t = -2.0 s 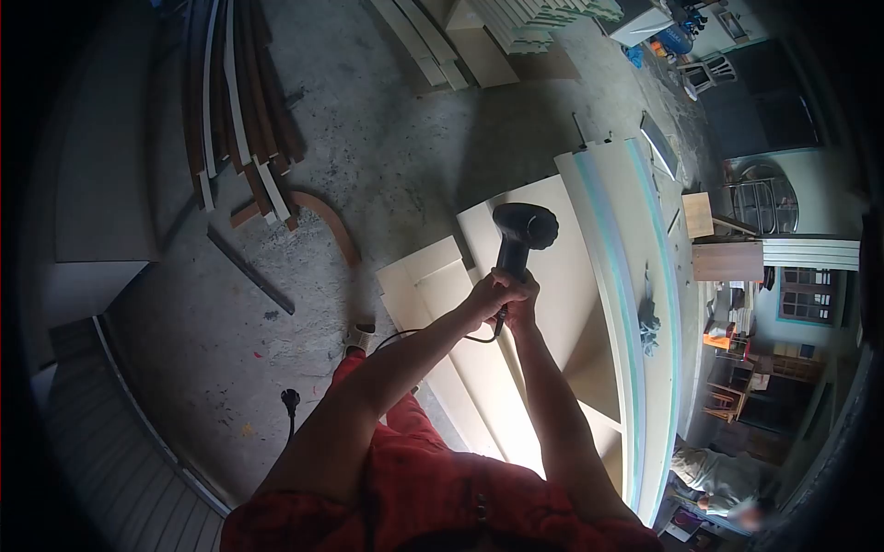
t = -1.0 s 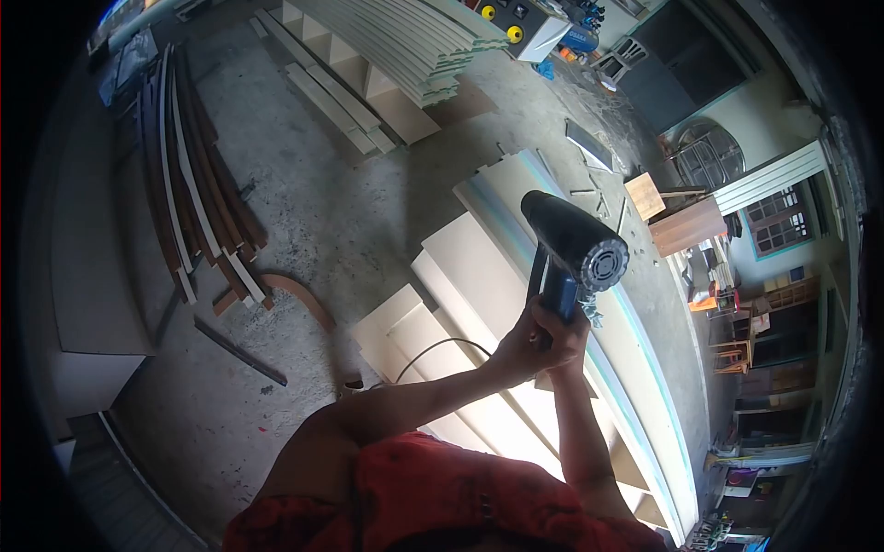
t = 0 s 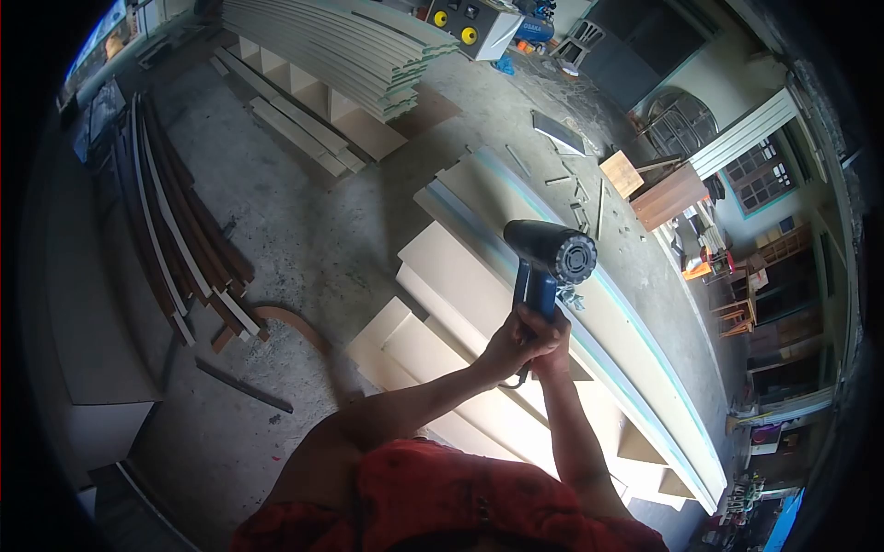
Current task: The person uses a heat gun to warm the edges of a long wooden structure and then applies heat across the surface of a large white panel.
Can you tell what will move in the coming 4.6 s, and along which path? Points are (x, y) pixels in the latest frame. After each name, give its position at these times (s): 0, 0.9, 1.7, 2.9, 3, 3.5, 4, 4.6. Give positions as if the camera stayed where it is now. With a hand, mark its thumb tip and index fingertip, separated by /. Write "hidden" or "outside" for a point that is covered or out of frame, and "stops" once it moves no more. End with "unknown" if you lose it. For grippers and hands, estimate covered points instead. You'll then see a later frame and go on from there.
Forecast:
black and blue corded heat gun: (547, 258) (565, 277) (638, 372) (636, 379) (642, 384) (673, 417) (668, 417) (663, 415)
left hand: (556, 340)/(539, 316) (557, 364)/(547, 333) (613, 444)/(601, 414) (619, 445)/(606, 422) (626, 446)/(615, 422) (647, 464)/(638, 456) stops
right hand: (527, 308)/(528, 311) (539, 324)/(537, 324) (610, 410)/(604, 407) (599, 421)/(606, 412) (602, 422)/(611, 414) (644, 439)/(641, 437) (637, 439)/(635, 436) (633, 438)/(631, 434)

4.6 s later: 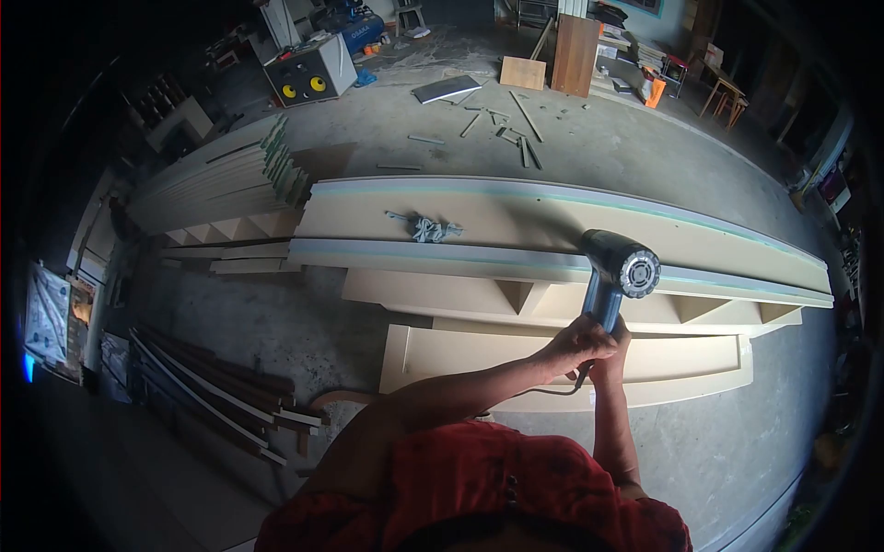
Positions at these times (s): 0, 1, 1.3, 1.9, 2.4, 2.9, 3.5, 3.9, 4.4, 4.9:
black and blue corded heat gun: (615, 270) (524, 260) (441, 273) (356, 249) (353, 253) (341, 256) (332, 252) (283, 231) (284, 207) (282, 209)
left hand: (612, 348)/(605, 340) (535, 359)/(530, 323) (459, 364)/(460, 331) (320, 359)/(323, 331) (280, 396)/(290, 388) (258, 401)/(269, 394) (250, 394)/(260, 388) (240, 323)/(252, 313) (259, 245)/(283, 235) (258, 234)/(276, 235)
right hand: (599, 320)/(595, 316) (504, 329)/(514, 314) (426, 339)/(439, 326) (348, 305)/(365, 297) (341, 305)/(362, 301) (331, 301)/(350, 302) (320, 300)/(340, 299) (273, 277)/(291, 275) (260, 244)/(282, 242) (259, 246)/(276, 242)

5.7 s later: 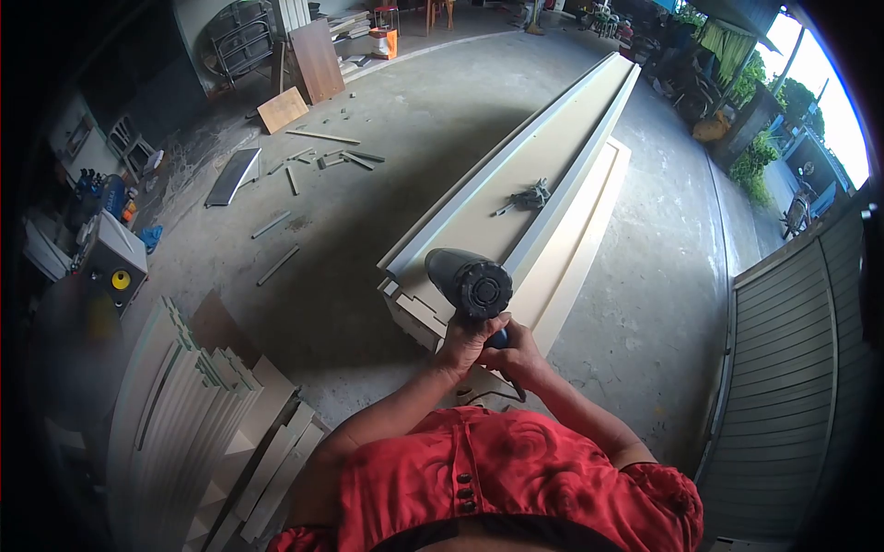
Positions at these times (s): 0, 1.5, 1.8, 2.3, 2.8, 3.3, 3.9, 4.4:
black and blue corded heat gun: (471, 286) (585, 323) (566, 343) (517, 346) (504, 353) (502, 355) (532, 314) (529, 306)
left hand: (504, 320)/(500, 303) (485, 346)/(487, 329) (503, 315)/(503, 291) (520, 365)/(510, 367) (515, 377)/(509, 377) (512, 378)/(507, 380) (537, 338)/(530, 335) (534, 330)/(527, 330)
right hand: (479, 353)/(485, 330) (553, 381)/(559, 373) (547, 388)/(553, 373) (507, 382)/(509, 376) (495, 387)/(496, 383) (491, 389)/(492, 382) (522, 349)/(522, 345) (520, 341)/(521, 339)

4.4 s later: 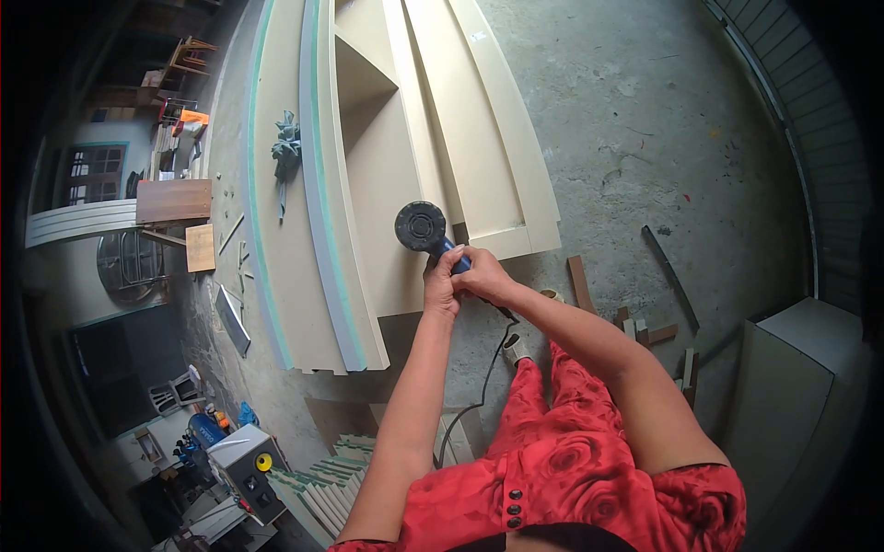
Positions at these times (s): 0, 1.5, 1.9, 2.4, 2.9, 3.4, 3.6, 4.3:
black and blue corded heat gun: (424, 230) (421, 237) (417, 179) (408, 78) (406, 81) (403, 86) (399, 86) (395, 94)
left hand: (456, 249)/(454, 249) (449, 255)/(450, 251) (449, 192)/(449, 194) (437, 79)/(437, 88) (435, 81)/(437, 90) (430, 83)/(435, 94) (427, 82)/(432, 92) (425, 92)/(431, 98)
right hand: (448, 283)/(456, 267) (445, 287)/(448, 269) (448, 228)/(449, 217) (441, 100)/(439, 99) (443, 99)/(441, 99) (437, 101)/(441, 105) stops

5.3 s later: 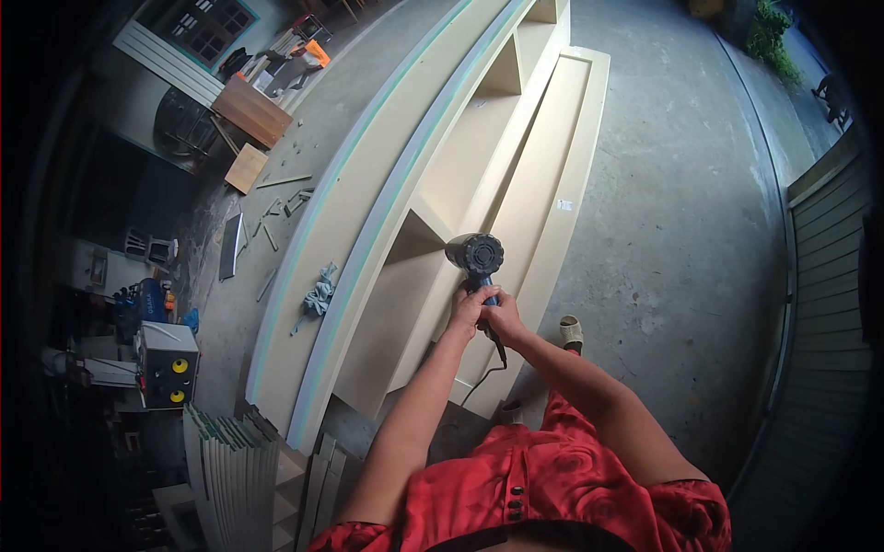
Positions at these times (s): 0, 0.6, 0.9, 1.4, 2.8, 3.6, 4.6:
black and blue corded heat gun: (477, 259) (489, 200) (483, 203) (481, 202) (506, 150) (511, 135) (511, 135)
left hand: (495, 286)/(488, 285) (514, 217)/(505, 219) (505, 217)/(497, 221) (504, 216)/(496, 220) (530, 157)/(521, 163) (534, 138)/(527, 144) (536, 140)/(528, 147)
right hand: (475, 307)/(479, 298) (502, 237)/(503, 233) (496, 236)/(497, 234) (494, 235)/(496, 233) (523, 176)/(522, 178) (531, 157)/(529, 158) (532, 157)/(528, 158)

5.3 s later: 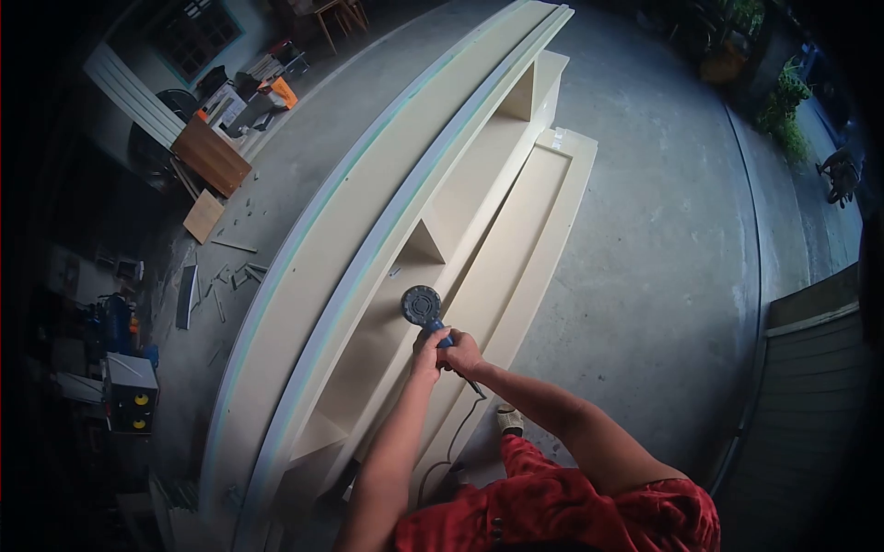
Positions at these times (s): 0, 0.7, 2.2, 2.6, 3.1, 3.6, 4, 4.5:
black and blue corded heat gun: (424, 310) (422, 308) (496, 271) (510, 224) (504, 208) (486, 209) (480, 212) (478, 216)
left hand: (446, 330)/(444, 327) (442, 324)/(445, 324) (522, 276)/(520, 280) (533, 237)/(529, 240) (533, 223)/(520, 224) (514, 220)/(501, 223) (507, 223)/(493, 227) (503, 231)/(497, 235)
right hand: (435, 352)/(439, 340) (432, 347)/(440, 340) (524, 302)/(516, 294) (534, 254)/(529, 250) (522, 240)/(521, 239) (503, 239)/(503, 238) (497, 242)/(498, 240) (495, 244)/(497, 241)

